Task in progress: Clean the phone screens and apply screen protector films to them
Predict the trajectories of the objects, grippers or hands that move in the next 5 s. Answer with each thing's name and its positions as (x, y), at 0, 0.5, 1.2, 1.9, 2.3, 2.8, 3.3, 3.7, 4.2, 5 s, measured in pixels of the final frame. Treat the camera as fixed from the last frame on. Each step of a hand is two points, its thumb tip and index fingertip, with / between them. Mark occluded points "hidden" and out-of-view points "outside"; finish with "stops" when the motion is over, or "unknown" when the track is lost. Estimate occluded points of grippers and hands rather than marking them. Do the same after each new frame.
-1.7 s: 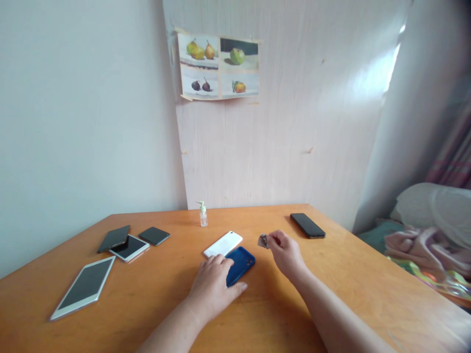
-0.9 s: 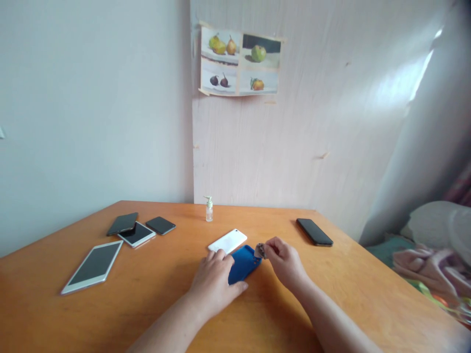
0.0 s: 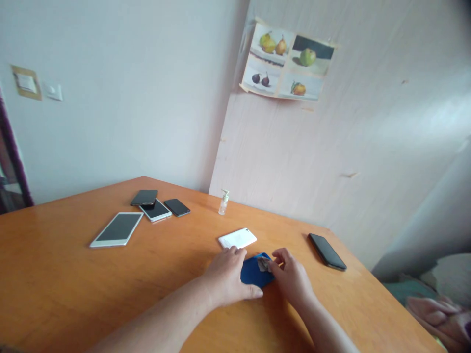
small cleaning wipe: (264, 264) (266, 259) (270, 259) (252, 258) (249, 260) (254, 265) (257, 261) (254, 261) (265, 261) (247, 272)
left hand: (259, 295)/(248, 259) (254, 306)/(250, 263) (248, 293)/(247, 251) (247, 293)/(246, 250) stops
right hand: (272, 262)/(272, 258) (267, 267)/(262, 262) (273, 257)/(276, 266) (255, 258)/(258, 263) (252, 263)/(254, 269) (259, 266)/(257, 271) (263, 264)/(257, 265) (261, 263)/(255, 266) (267, 258)/(268, 262) (251, 270)/(251, 275)

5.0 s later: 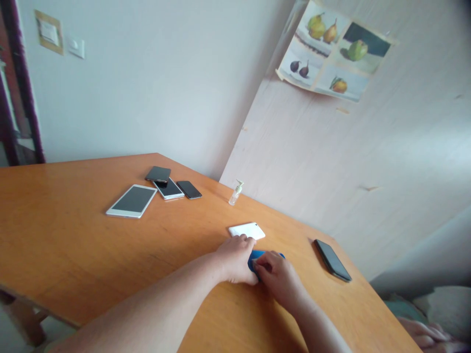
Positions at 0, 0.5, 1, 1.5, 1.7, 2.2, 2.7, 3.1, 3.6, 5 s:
blue phone case: (258, 259) (258, 258) (258, 258) (258, 258) (260, 266) (261, 266) (257, 267) (257, 266) (259, 266) (271, 264)
small cleaning wipe: (255, 265) (255, 265) (258, 266) (253, 264) (263, 259) (263, 257) (256, 257) (261, 258) (263, 258) (292, 258)
right hand: (259, 264)/(258, 269) (259, 268)/(260, 275) (262, 269)/(261, 272) (261, 267)/(253, 268) (267, 261)/(261, 265) (269, 257)/(266, 260) (261, 258)/(261, 262) (265, 259)/(265, 263) (267, 259)/(268, 264) (295, 254)/(296, 261)

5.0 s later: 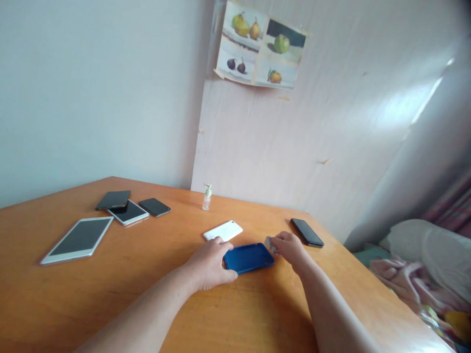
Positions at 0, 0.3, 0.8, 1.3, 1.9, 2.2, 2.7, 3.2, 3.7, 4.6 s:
blue phone case: (248, 258) (250, 247) (245, 248) (247, 254) (239, 256) (245, 254) (245, 256) (247, 258) (241, 261) (238, 261)
small cleaning wipe: (270, 244) (274, 232) (277, 228) (267, 234) (239, 252) (259, 241) (254, 241) (257, 241) (251, 245) (238, 255)
left hand: (235, 275)/(236, 255) (238, 251)/(236, 257) (232, 239)/(228, 252) (236, 252)/(232, 250) (242, 276)/(237, 240) (240, 274)/(236, 238) (239, 276)/(236, 239) (239, 276)/(238, 241) (239, 277)/(233, 233) (240, 276)/(237, 236)
right hand: (272, 240)/(274, 246) (277, 231)/(276, 234) (280, 227)/(280, 231) (269, 232)/(267, 234) (244, 254)/(244, 257) (260, 240)/(260, 243) (257, 240)/(256, 244) (259, 238)/(257, 243) (243, 248)/(240, 253) (243, 258)/(240, 262)

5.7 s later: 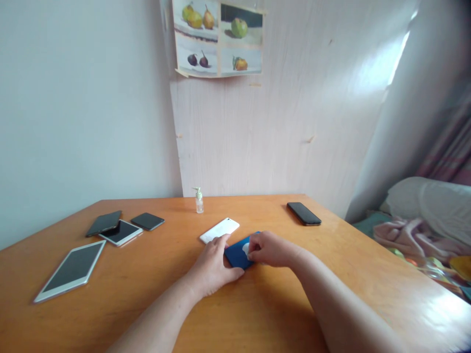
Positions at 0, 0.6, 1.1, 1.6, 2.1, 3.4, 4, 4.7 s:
small cleaning wipe: (249, 254) (263, 246) (254, 252) (245, 258) (235, 265) (257, 239) (265, 238) (249, 241)
left hand: (240, 271)/(232, 236) (240, 271)/(232, 237) (239, 275)/(234, 239) (243, 280)/(237, 239) (243, 280)/(235, 235) (245, 278)/(235, 237) (245, 278)/(238, 243) (245, 277)/(237, 249)
right hand: (257, 257)/(256, 258) (266, 250)/(266, 251) (244, 266)/(244, 268) (241, 263)/(239, 267) (242, 264)/(238, 268) (258, 235)/(260, 238) (266, 234)/(268, 238) (253, 239)/(254, 242)

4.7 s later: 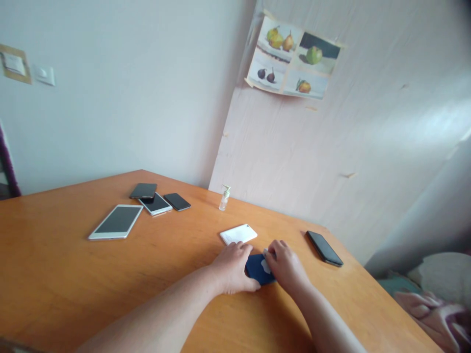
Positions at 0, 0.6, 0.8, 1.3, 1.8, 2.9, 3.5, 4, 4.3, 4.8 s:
blue phone case: (261, 269) (257, 270) (278, 260) (278, 259) (257, 265) (263, 263) (266, 262) (265, 262) (269, 255) (269, 250)
small cleaning wipe: (266, 254) (257, 259) hidden hidden hidden (276, 253) (286, 257) (272, 258) (287, 250) (286, 244)
left hand: (258, 288)/(254, 258) (255, 287)/(254, 251) (254, 285)/(255, 252) (254, 283)/(255, 243) (253, 281)/(254, 246) (257, 281)/(255, 250) (258, 281)/(255, 251) (258, 282)/(256, 258) (262, 265)/(258, 257) (259, 251)/(258, 254)
right hand: (271, 253)/(271, 257) (262, 260)/(256, 261) (254, 264)/(252, 268) (255, 260)/(252, 263) (261, 260)/(257, 260) (277, 259)/(274, 259) (287, 261)/(283, 261) (276, 264)/(272, 263) (289, 247)/(288, 249) (287, 238)/(286, 242)

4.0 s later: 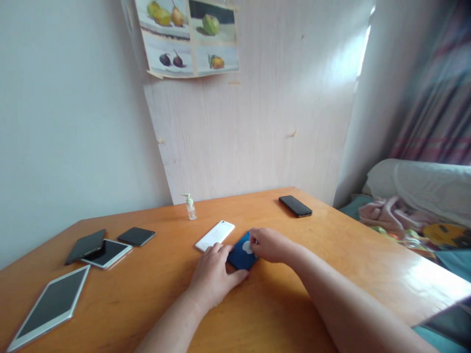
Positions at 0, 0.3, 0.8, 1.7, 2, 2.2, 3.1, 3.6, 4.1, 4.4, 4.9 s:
blue phone case: (245, 251) (245, 243) (242, 239) (242, 239) (238, 244) (241, 240) (244, 240) (239, 244) (241, 242) (240, 241) (238, 238)
small cleaning wipe: (252, 242) (262, 228) (258, 224) (260, 227) (245, 235) (259, 229) (232, 247) (249, 244) (249, 235) (248, 229) (259, 237)
left hand: (244, 273)/(237, 252) (240, 257)/(237, 250) (231, 247)/(235, 248) (230, 247)/(233, 250) (231, 248)/(234, 251) (232, 247)/(235, 250) (232, 249)/(235, 253) (232, 248)/(235, 252) (231, 247)/(233, 251) (230, 247)/(232, 252) (224, 243)/(226, 249)
right hand: (256, 246)/(254, 247) (263, 224)/(263, 226) (257, 218)/(258, 221) (257, 219)/(255, 224) (248, 228)/(246, 234) (256, 221)/(254, 228) (239, 238)/(237, 244) (246, 230)/(244, 236) (249, 226)/(247, 232) (250, 224)/(248, 230) (258, 229)/(258, 233)

